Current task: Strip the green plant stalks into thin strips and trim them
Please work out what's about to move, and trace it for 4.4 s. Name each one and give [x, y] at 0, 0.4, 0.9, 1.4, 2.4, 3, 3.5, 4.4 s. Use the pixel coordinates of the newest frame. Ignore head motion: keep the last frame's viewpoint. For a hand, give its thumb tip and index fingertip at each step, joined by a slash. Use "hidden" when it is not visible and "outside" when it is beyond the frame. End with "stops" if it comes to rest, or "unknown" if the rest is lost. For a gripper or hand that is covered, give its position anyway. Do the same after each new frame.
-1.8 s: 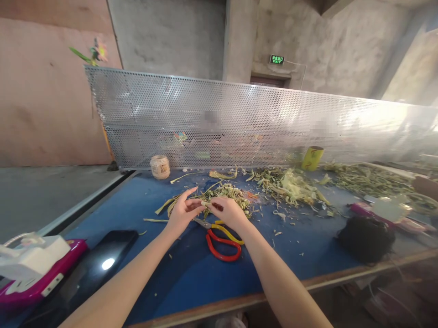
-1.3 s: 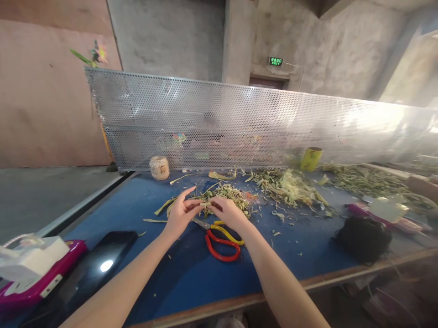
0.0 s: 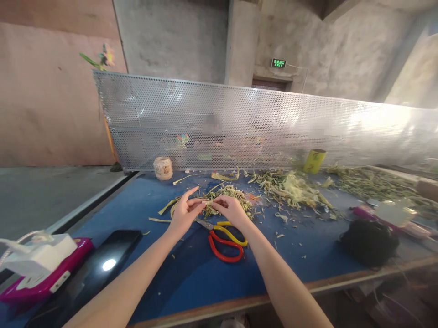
short pale green stalk piece: [207, 202] [207, 204] [205, 200] [199, 195] hidden hidden hidden hidden
long green plant stalk: [168, 206] [168, 206] [168, 206] [168, 206] [168, 206] [168, 206] [180, 198] [182, 189]
left hand: [206, 202]/[198, 187] [207, 205]/[200, 189] [203, 200]/[194, 187] [196, 196]/[187, 187] [204, 202]/[197, 189] [188, 204]/[189, 190] [172, 207]/[171, 192] [169, 199]/[165, 187]
right hand: [212, 204]/[211, 206] [210, 207]/[211, 209] [206, 217]/[208, 218] [209, 216]/[208, 217] [217, 200]/[223, 206] [236, 195]/[237, 192] [232, 196]/[231, 190] [229, 197]/[227, 194]

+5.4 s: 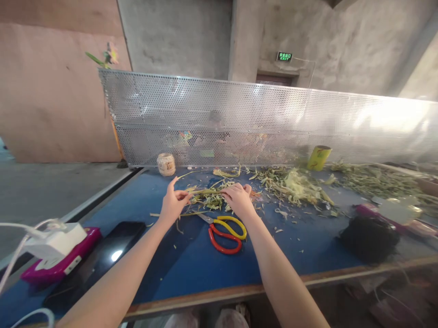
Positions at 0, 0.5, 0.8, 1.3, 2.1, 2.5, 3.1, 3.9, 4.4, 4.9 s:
long green plant stalk: [202, 190] [200, 194] [198, 196] [210, 228] [219, 236] [220, 235] [220, 235] [210, 233] [213, 233] [213, 238]
left hand: [191, 194]/[178, 177] [178, 190]/[168, 179] [194, 191]/[185, 179] [207, 206]/[205, 190] [210, 210]/[203, 189] [209, 210]/[203, 190] [207, 211]/[202, 193] [206, 208]/[201, 188] [207, 206]/[202, 187] [204, 210]/[204, 191]

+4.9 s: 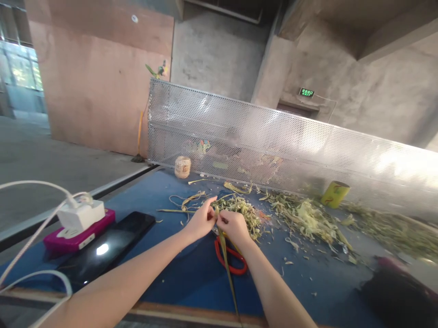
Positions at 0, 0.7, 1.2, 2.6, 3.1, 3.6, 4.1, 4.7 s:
long green plant stalk: [223, 248] [219, 241] [219, 245] [224, 248] [220, 246] [221, 241] [221, 242] [216, 233]
left hand: [216, 217]/[219, 198] [220, 210]/[217, 188] [222, 212]/[214, 188] [220, 214]/[213, 192] [221, 215]/[210, 193] [219, 213]/[212, 193] [219, 212]/[216, 190] [215, 205]/[210, 188]
right hand: [222, 219]/[225, 227] [224, 210]/[222, 218] [225, 212]/[223, 221] [222, 211]/[222, 220] [221, 215]/[223, 224] [222, 213]/[226, 223] [223, 211]/[225, 220] [219, 213]/[220, 216]

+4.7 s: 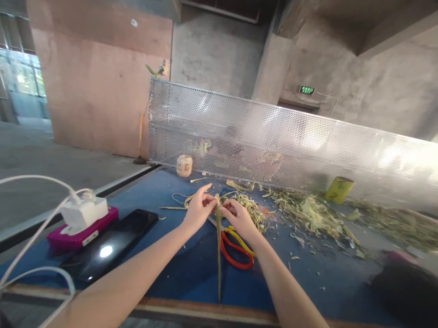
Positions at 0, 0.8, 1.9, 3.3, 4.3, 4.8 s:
long green plant stalk: [219, 229] [220, 217] [223, 211] [221, 200] [223, 201] [219, 197]
left hand: [218, 200]/[212, 185] [224, 204]/[216, 187] [227, 206]/[216, 188] [225, 204]/[211, 186] [222, 202]/[211, 187] [221, 202]/[209, 189]

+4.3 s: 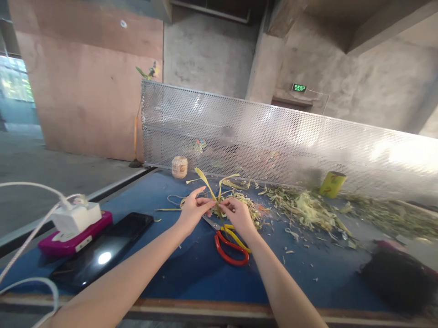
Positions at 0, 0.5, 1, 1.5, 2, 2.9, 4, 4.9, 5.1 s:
long green plant stalk: [216, 200] [213, 197] [213, 204] [210, 206] [208, 204] [197, 202] [203, 200] [217, 224] [214, 230]
left hand: [216, 202]/[205, 188] [214, 202]/[203, 190] [211, 198]/[200, 188] [205, 194]/[195, 186] [205, 194]/[194, 185] [186, 188]/[176, 185] [199, 192]/[192, 184] [197, 205]/[203, 191] [191, 214]/[201, 197]
right hand: [220, 206]/[219, 209] [219, 207]/[219, 208] [220, 210]/[217, 210] [217, 212]/[216, 208] [218, 210]/[216, 213] [220, 215]/[219, 218] [225, 199]/[216, 195] [213, 206]/[221, 198] [208, 213]/[213, 206]

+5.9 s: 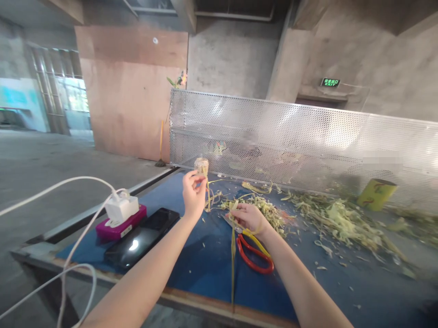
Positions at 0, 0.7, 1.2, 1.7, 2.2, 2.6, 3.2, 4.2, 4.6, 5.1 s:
long green plant stalk: [233, 226] [234, 205] [246, 188] [247, 196] [248, 197] [248, 212] [235, 220] [233, 204] [233, 217] [232, 224]
left hand: [207, 180]/[198, 173] [215, 184]/[203, 176] [203, 180]/[205, 179] [235, 211]/[234, 190] [237, 211]/[237, 191] [203, 185]/[195, 178] [237, 205]/[234, 192] [232, 203]/[228, 190] [231, 201]/[226, 191] [230, 207]/[232, 193]
right hand: [229, 212]/[231, 212] [241, 199]/[241, 201] [263, 190]/[266, 193] [256, 192]/[256, 193] [257, 191]/[258, 192] [258, 191]/[259, 192] [238, 204]/[239, 203] [242, 200]/[244, 202] [236, 205]/[236, 208] [236, 207]/[236, 215]

